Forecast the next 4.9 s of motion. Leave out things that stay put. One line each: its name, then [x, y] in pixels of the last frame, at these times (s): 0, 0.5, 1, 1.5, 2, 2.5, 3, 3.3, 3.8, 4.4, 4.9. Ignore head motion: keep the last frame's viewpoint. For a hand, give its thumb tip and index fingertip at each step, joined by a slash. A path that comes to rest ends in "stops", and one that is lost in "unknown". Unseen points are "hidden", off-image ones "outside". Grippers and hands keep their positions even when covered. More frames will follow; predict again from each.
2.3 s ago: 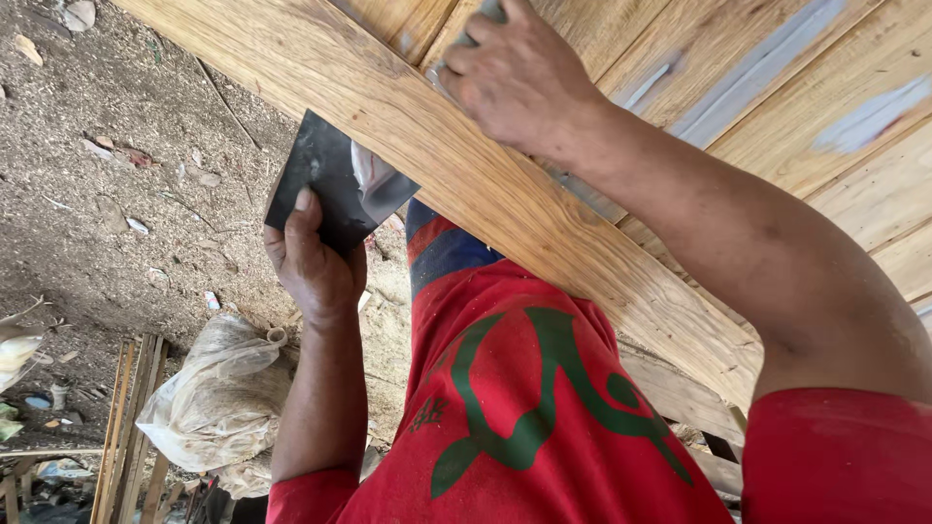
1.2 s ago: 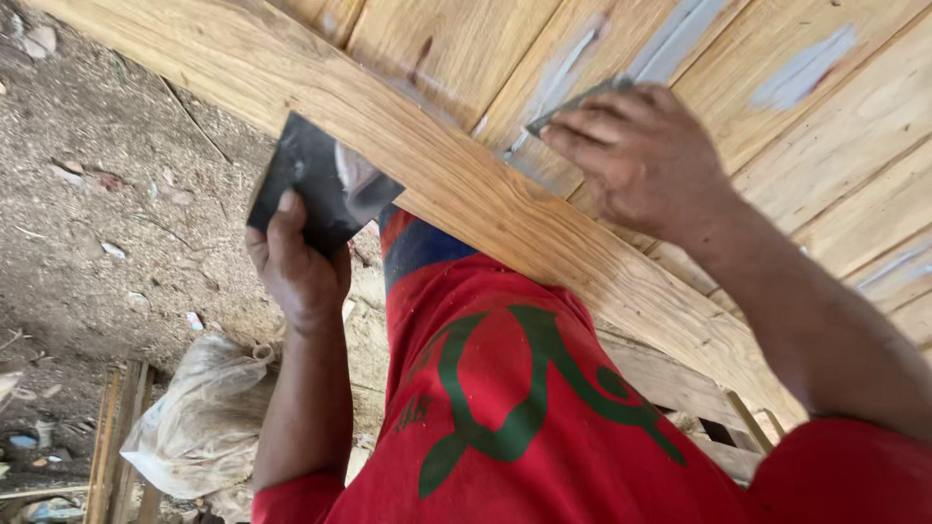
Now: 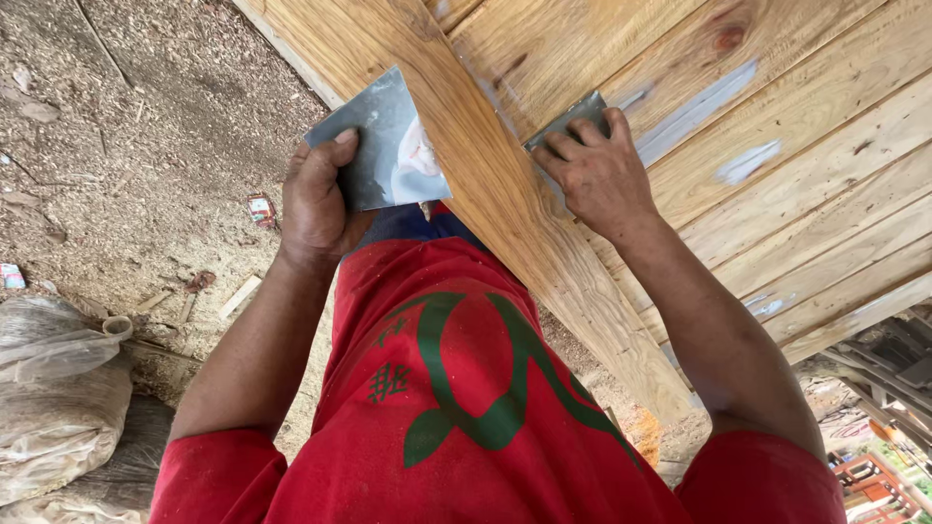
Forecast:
large metal scraper plate with putty: [379, 144] [456, 151] [524, 196] [549, 226] [599, 246] [557, 230] [528, 246] [526, 244] [528, 247] [541, 255] [559, 263]
small metal putty scraper: [568, 125] [654, 186] [669, 253] [718, 244] [686, 279] [628, 256] [636, 235] [630, 223] [626, 212] [636, 224] [638, 221]
left hand: [350, 140]/[366, 126] [428, 147]/[445, 127] [515, 203]/[520, 170] [545, 234]/[546, 205] [587, 247]/[592, 226] [544, 248]/[543, 220] [514, 252]/[517, 230] [509, 257]/[514, 243] [511, 260]/[514, 246] [524, 264]/[529, 251] [543, 273]/[547, 259]
right hand: [558, 158]/[540, 150] [664, 185]/[667, 162] [689, 267]/[694, 256] [699, 261]/[711, 257] [692, 300]/[694, 288] [632, 278]/[632, 255] [650, 257]/[634, 235] [617, 260]/[606, 241] [614, 252]/[599, 231] [620, 259]/[607, 243] [627, 254]/[613, 239]

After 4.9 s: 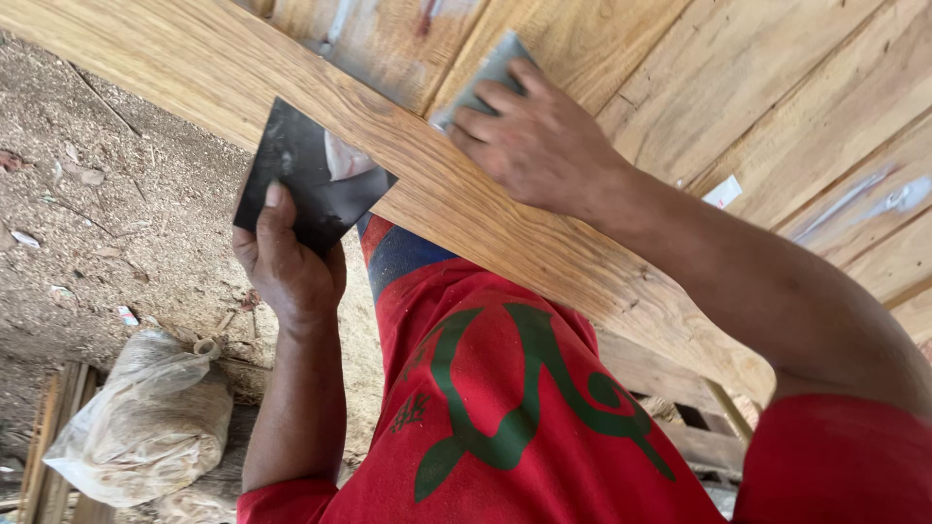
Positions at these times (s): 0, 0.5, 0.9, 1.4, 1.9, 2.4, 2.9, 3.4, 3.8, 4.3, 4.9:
large metal scraper plate with putty: [312, 175] [341, 183] [348, 188] [345, 197] [365, 186] [354, 244] [356, 288] [360, 281] [424, 290] [481, 270] [620, 225]
small metal putty scraper: [485, 84] [584, 154] [577, 139] [498, 82] [694, 89] [693, 127] [679, 109] [631, 104] [724, 252] [758, 238] [708, 250]
left hand: [273, 192]/[277, 169] [301, 197]/[306, 177] [308, 212]/[310, 192] [309, 217]/[303, 195] [326, 206]/[323, 183] [324, 264]/[329, 241] [323, 294]/[330, 271] [333, 290]/[342, 266] [396, 300]/[404, 273] [459, 285]/[465, 264] [599, 233]/[604, 205]
right hand: [485, 145]/[463, 129] [563, 208]/[545, 183] [562, 208]/[549, 183] [489, 163]/[488, 151] [682, 159]/[641, 123] [688, 153]/[648, 132] [660, 157]/[635, 131] [637, 116]/[633, 92] [727, 248]/[732, 226] [760, 253]/[762, 225] [703, 304]/[689, 277]

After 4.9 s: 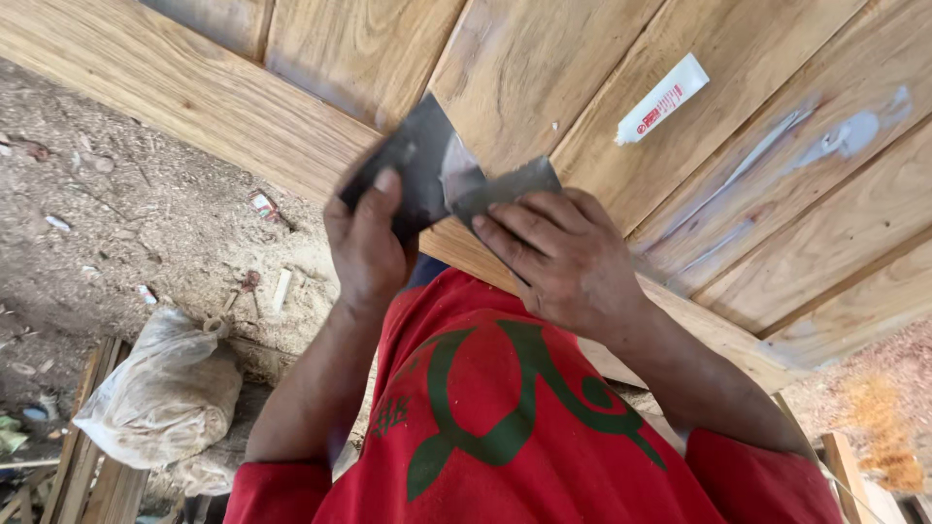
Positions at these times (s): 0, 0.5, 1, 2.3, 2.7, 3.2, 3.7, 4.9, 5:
large metal scraper plate with putty: [414, 170] [283, 207] [271, 252] [370, 276] [371, 273] [385, 278] [402, 276] [462, 319] [447, 302]
small metal putty scraper: [508, 194] [450, 177] [456, 141] [522, 163] [489, 143] [551, 156] [590, 242] [599, 203] [616, 218]
left hand: [382, 178]/[394, 148] [238, 218]/[265, 186] [225, 254]/[255, 214] [333, 282]/[351, 252] [332, 287]/[352, 259] [349, 287]/[368, 260] [369, 282]/[387, 258] [442, 314]/[455, 297] [420, 303]/[435, 287]
right hand: [513, 256]/[485, 223] [449, 219]/[440, 185] [458, 182]/[433, 171] [511, 217]/[521, 203] [486, 185]/[481, 175] [536, 226]/[565, 225] [584, 276]/[581, 247] [601, 262]/[587, 237] [617, 273]/[603, 248]

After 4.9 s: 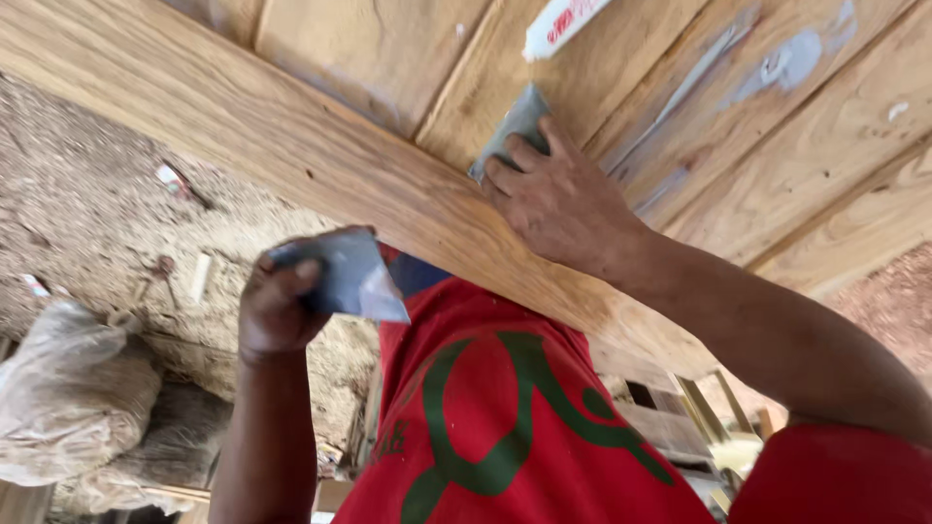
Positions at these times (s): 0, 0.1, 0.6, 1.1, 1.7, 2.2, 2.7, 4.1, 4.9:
large metal scraper plate with putty: [339, 274] [323, 254] [296, 254] [302, 253] [324, 257] [332, 255] [355, 252] [584, 250] [590, 145]
small metal putty scraper: [513, 134] [535, 154] [506, 133] [548, 154] [562, 166] [552, 157] [545, 151] [660, 365] [782, 205]
left hand: [309, 267]/[332, 246] [282, 253]/[307, 234] [255, 257]/[279, 225] [259, 259]/[283, 223] [282, 262]/[310, 224] [293, 262]/[319, 225] [317, 250]/[344, 214] [557, 268]/[588, 207] [549, 155]/[562, 106]
right hand: [515, 207]/[500, 178] [536, 222]/[520, 193] [496, 203]/[489, 176] [534, 226]/[529, 205] [544, 229]/[527, 206] [542, 227]/[533, 205] [525, 222]/[521, 200] [645, 414]/[656, 395] [786, 234]/[792, 192]

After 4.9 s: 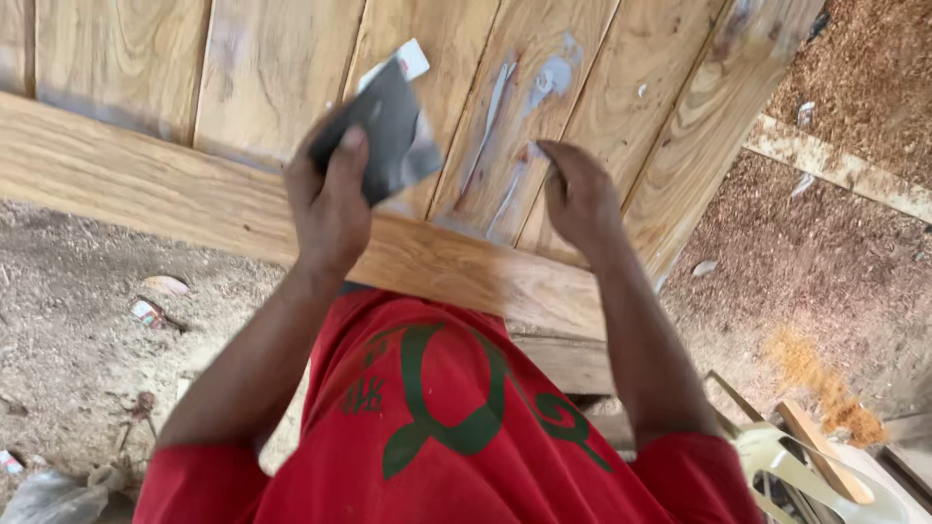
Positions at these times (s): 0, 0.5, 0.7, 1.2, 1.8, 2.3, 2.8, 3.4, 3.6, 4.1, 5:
large metal scraper plate with putty: [379, 135] [378, 212] [386, 205] [422, 188] [479, 153] [388, 199] [375, 224] [372, 219] [368, 220] [375, 231] [387, 242]
small metal putty scraper: [540, 151] [551, 103] [567, 77] [530, 135] [508, 138] [513, 66] [523, 112] [495, 143] [492, 171] [529, 73] [488, 143]
left hand: [350, 143]/[358, 121] [356, 221]/[366, 207] [368, 208]/[376, 195] [407, 182]/[415, 167] [466, 149]/[473, 127] [373, 206]/[374, 189] [358, 220]/[360, 203] [351, 224]/[358, 208] [348, 226]/[355, 210] [358, 234]/[362, 219] [368, 237]/[373, 220]
right hand: [554, 169]/[540, 141] [544, 142]/[524, 114] [572, 106]/[557, 75] [541, 152]/[525, 128] [529, 170]/[512, 148] [537, 98]/[510, 100] [532, 132]/[505, 134] [497, 174]/[480, 139] [492, 203]/[472, 170] [556, 120]/[516, 105] [489, 172]/[480, 133]

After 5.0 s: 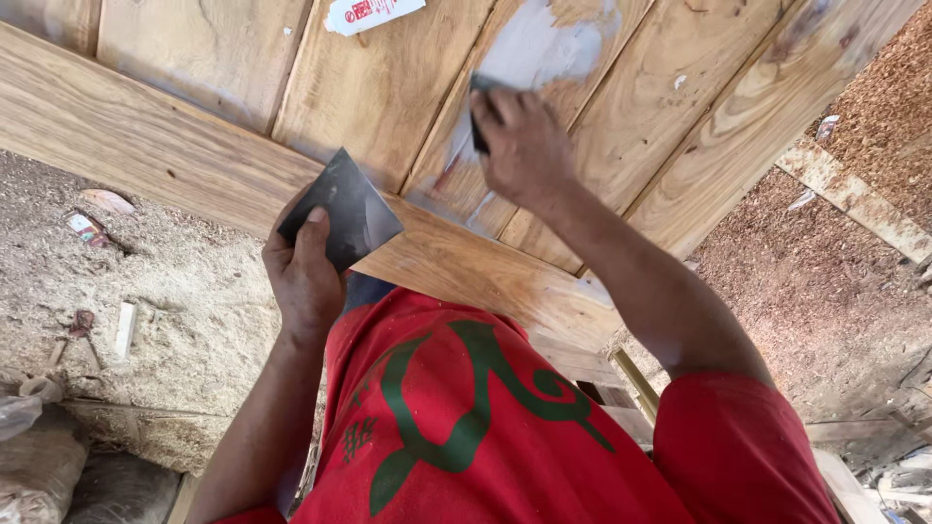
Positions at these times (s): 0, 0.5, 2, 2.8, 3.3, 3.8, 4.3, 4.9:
large metal scraper plate with putty: [341, 213] [357, 204] [503, 219] [331, 317] [334, 312] [350, 305] [367, 303] [367, 299]
small metal putty scraper: [491, 106] [479, 182] [562, 227] [461, 202] [482, 176] [542, 150] [464, 206] [460, 197]
left hand: [316, 204]/[327, 181] [346, 199]/[351, 168] [491, 221]/[496, 190] [319, 329]/[309, 310] [322, 327]/[314, 307] [338, 318]/[332, 300] [356, 314]/[348, 296] [354, 308]/[350, 291]
right hand: [485, 143]/[482, 92] [496, 210]/[473, 178] [574, 258]/[564, 245] [499, 218]/[479, 225] [523, 184]/[502, 197] [559, 181]/[542, 183] [505, 217]/[486, 226] [505, 209]/[485, 214]

